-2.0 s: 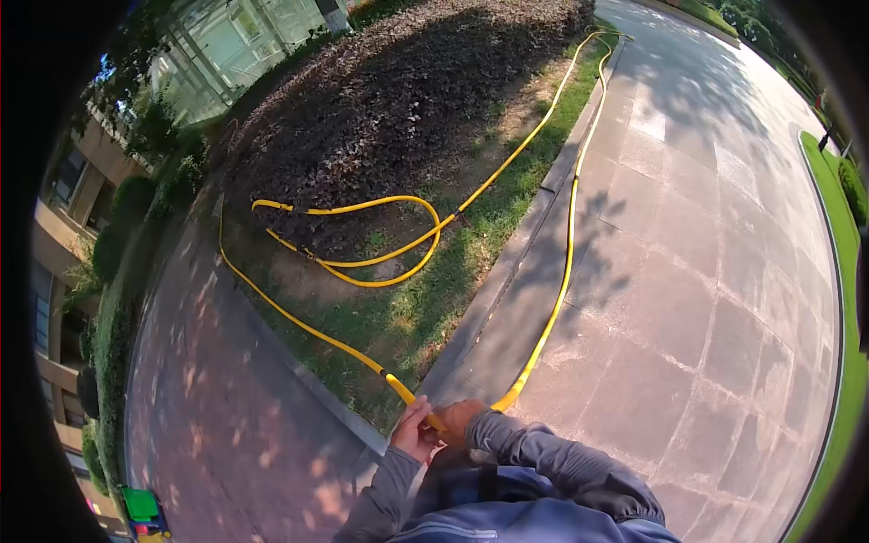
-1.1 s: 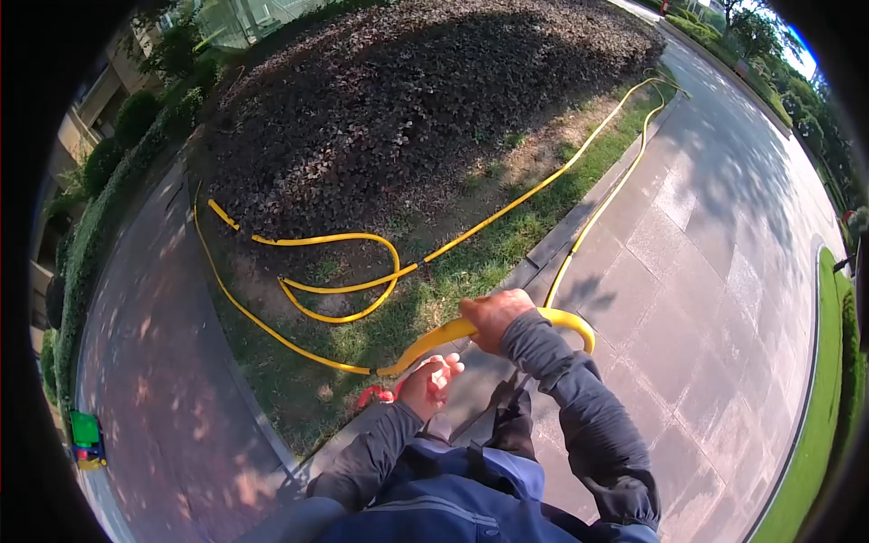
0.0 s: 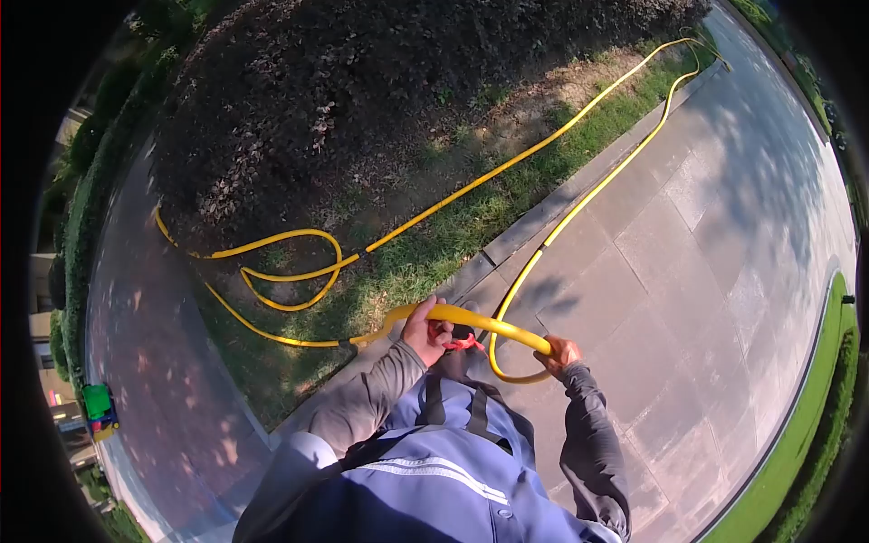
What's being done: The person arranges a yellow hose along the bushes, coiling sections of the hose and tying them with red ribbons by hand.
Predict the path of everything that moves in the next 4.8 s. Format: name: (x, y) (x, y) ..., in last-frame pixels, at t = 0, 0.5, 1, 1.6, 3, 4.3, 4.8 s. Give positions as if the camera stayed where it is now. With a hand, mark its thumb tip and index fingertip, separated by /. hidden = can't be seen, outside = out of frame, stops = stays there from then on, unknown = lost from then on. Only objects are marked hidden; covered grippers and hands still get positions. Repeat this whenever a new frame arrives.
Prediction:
yellow garden hose: (475, 320) (506, 319) (508, 376) (460, 377) (233, 251) (132, 340) (229, 416)
red ribbon: (459, 343) (446, 337) (423, 405) (351, 418) (295, 418) (272, 414) (318, 401)
left hand: (431, 299)/(441, 306) (455, 307)/(461, 314) (379, 409)/(382, 412) (370, 437)/(374, 433) (296, 434)/(306, 434) (293, 400)/(307, 394) (338, 404)/(351, 392)
right hand: (536, 355)/(542, 349) (583, 351)/(587, 341) (558, 472)/(556, 466) (490, 484)/(491, 477) (255, 265)/(257, 256) (224, 406)/(231, 397) (370, 472)/(387, 452)

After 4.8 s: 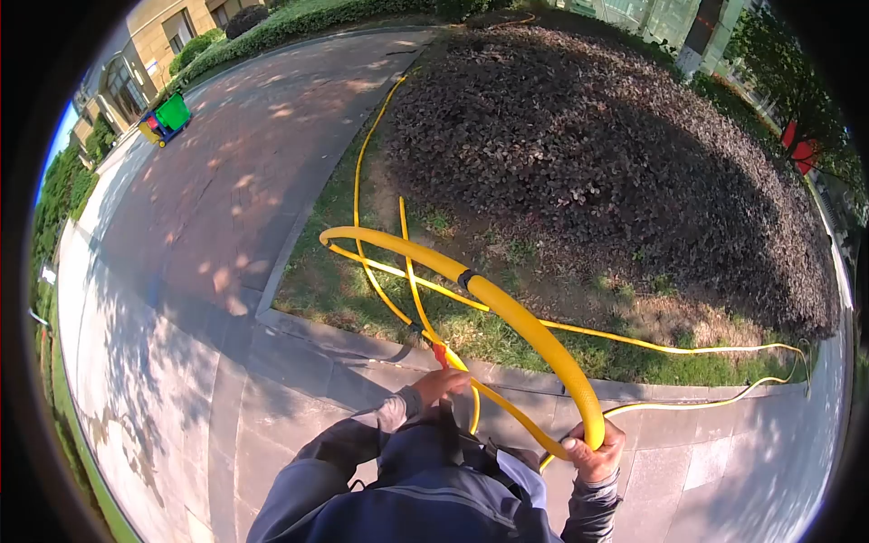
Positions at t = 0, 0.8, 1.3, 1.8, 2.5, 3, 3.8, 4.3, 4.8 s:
yellow garden hose: (513, 312) (734, 492) (771, 446) (807, 422) (824, 424) (831, 417) (840, 418) (841, 419) hidden
red ribbon: (441, 356) (663, 456) (724, 425) (772, 410) (796, 423) (810, 420) (824, 417) (830, 410) (833, 414)
left hand: (463, 375)/(469, 376) (685, 402)/(688, 415) (735, 390)/(735, 397) (776, 396)/(776, 403) (799, 407)/(799, 410) (814, 395)/(814, 397) (825, 407)/(825, 408) (831, 406)/(831, 406) (835, 404)/(835, 405)
right hand: (564, 443)/(576, 439) (726, 533)/(730, 529) (776, 471)/(777, 469) (816, 434)/(816, 433) (837, 417)/(838, 414) (840, 419)/(841, 417) unknown

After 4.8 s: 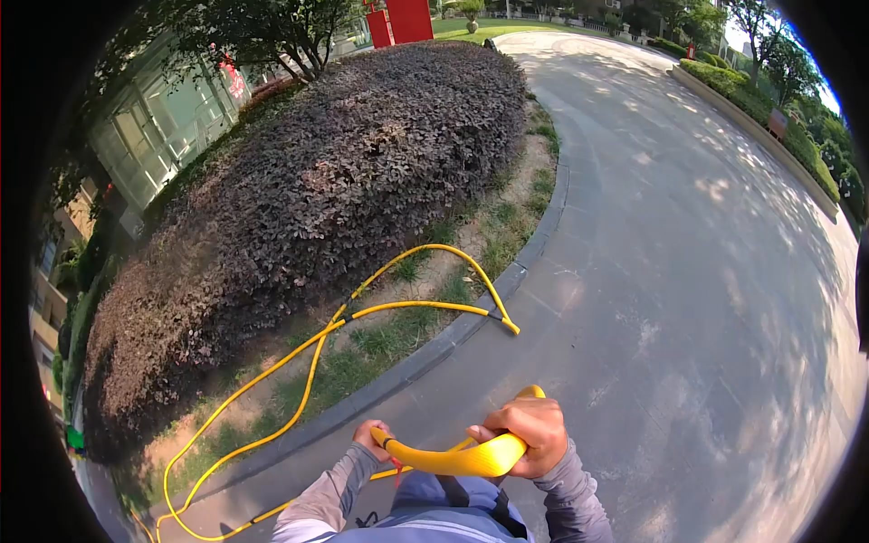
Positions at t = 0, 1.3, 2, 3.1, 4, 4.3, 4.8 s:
yellow garden hose: (448, 462) (670, 164) (669, 117) (637, 76) (609, 79) (606, 66) (599, 60)
red ribbon: (398, 466) (644, 208) (643, 138) (638, 83) (614, 83) (605, 75) (605, 64)
left hand: (379, 420)/(378, 425) (619, 190)/(621, 192) (638, 136)/(640, 138) (632, 80)/(633, 82) (608, 80)/(609, 80) (601, 72)/(603, 72) (598, 61)/(599, 61)
right hand: (475, 436)/(494, 431) (690, 124)/(691, 123) (678, 91)/(679, 91) (644, 66)/(640, 66) (628, 55)/(627, 56) (627, 57)/(627, 58) (625, 50)/(625, 51)

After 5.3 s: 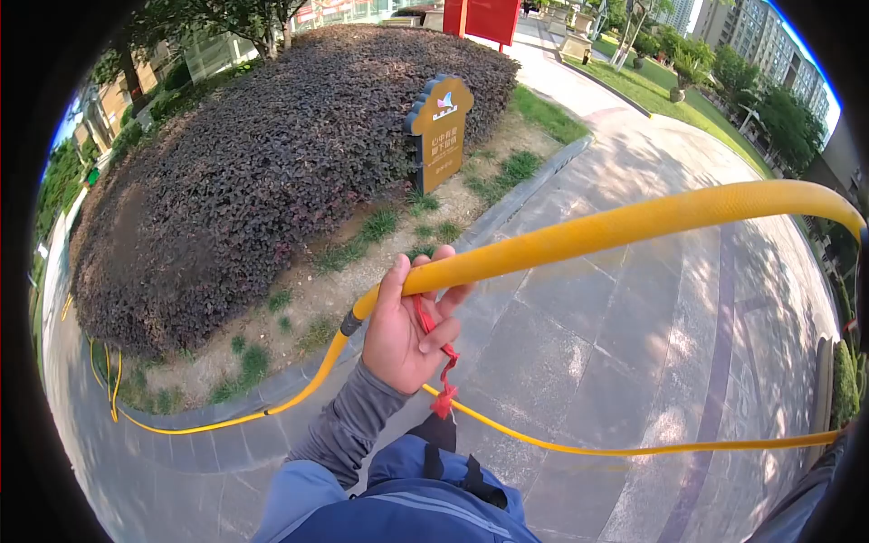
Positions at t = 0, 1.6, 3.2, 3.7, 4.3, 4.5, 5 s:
yellow garden hose: (543, 247) (574, 72) outside (420, 22) (446, 29) (440, 32) (432, 44)
red ribbon: (445, 364) (481, 100) (397, 44) (411, 46) (431, 31) (430, 33) (402, 69)
left hand: (400, 259)/(430, 256) (439, 19)/(441, 23) outside (415, 18)/(415, 21) (444, 32)/(445, 33) (436, 38)/(438, 39) (404, 64)/(408, 64)

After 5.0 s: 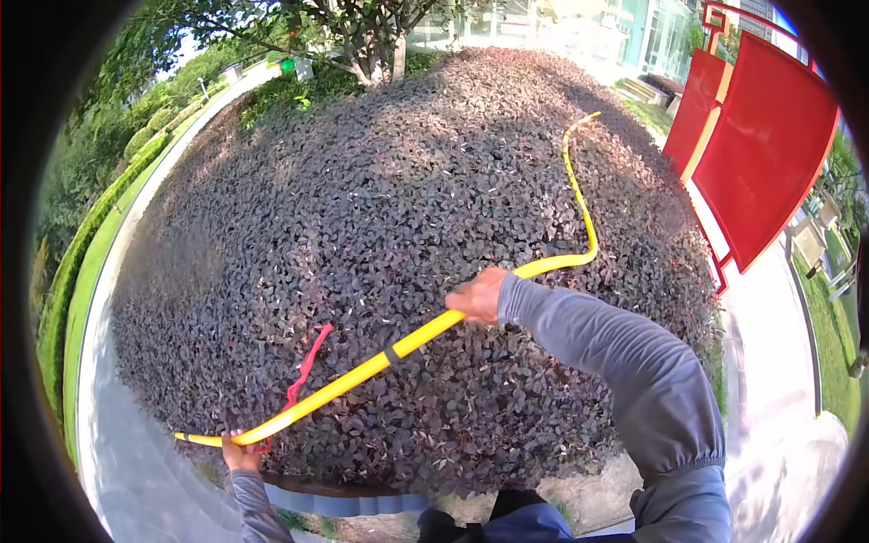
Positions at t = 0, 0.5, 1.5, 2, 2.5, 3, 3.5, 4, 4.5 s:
yellow garden hose: (373, 365) (532, 296) (515, 243) (536, 181) (155, 327) stops
red ribbon: (307, 367) (615, 299) (504, 311) (587, 274) (488, 431) outside outside outside outside
left hand: (222, 430)/(231, 433) (590, 266)/(604, 267) (405, 271)/(425, 271) (528, 180)/(550, 179) (394, 461)/(405, 447) unknown
right hand: (469, 313)/(466, 301) (659, 259)/(655, 244) (670, 312)/(672, 304) (651, 258)/(656, 266) (496, 360)/(491, 350) outside/(368, 540) outside outside (156, 531)/(157, 529)

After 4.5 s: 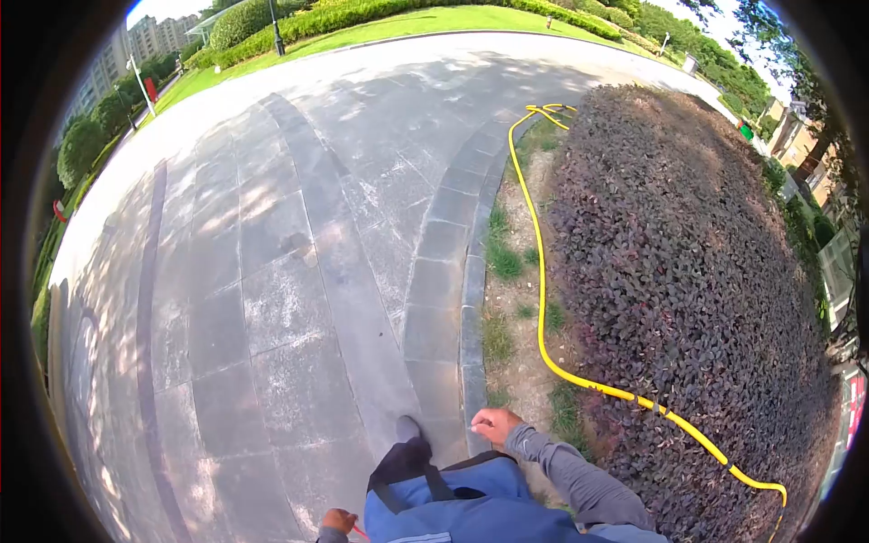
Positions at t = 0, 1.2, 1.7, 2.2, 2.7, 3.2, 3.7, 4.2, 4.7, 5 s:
yellow garden hose: (550, 364) (550, 364) (550, 364) (550, 364) (550, 364) (550, 364) (550, 364) (550, 364) (539, 111) (536, 99)
red ribbon: (360, 531) hidden (369, 106) (400, 92) (431, 69) (468, 64) (483, 63) (496, 63) (486, 74) (509, 66)
left hand: (354, 515)/(354, 516) (315, 170)/(314, 173) (369, 104)/(368, 107) (400, 91)/(398, 93) (435, 67)/(435, 69) (460, 63)/(462, 63) (482, 58)/(482, 59) (488, 56)/(489, 57) (485, 58)/(482, 59) (507, 60)/(505, 61)
right hand: (473, 432)/(474, 426) (372, 107)/(373, 111) (424, 81)/(423, 84) (442, 50)/(442, 53) (472, 44)/(473, 47) (504, 48)/(504, 51) (522, 59)/(522, 61) (539, 87)/(540, 89) (545, 114)/(546, 115) (537, 98)/(537, 101)

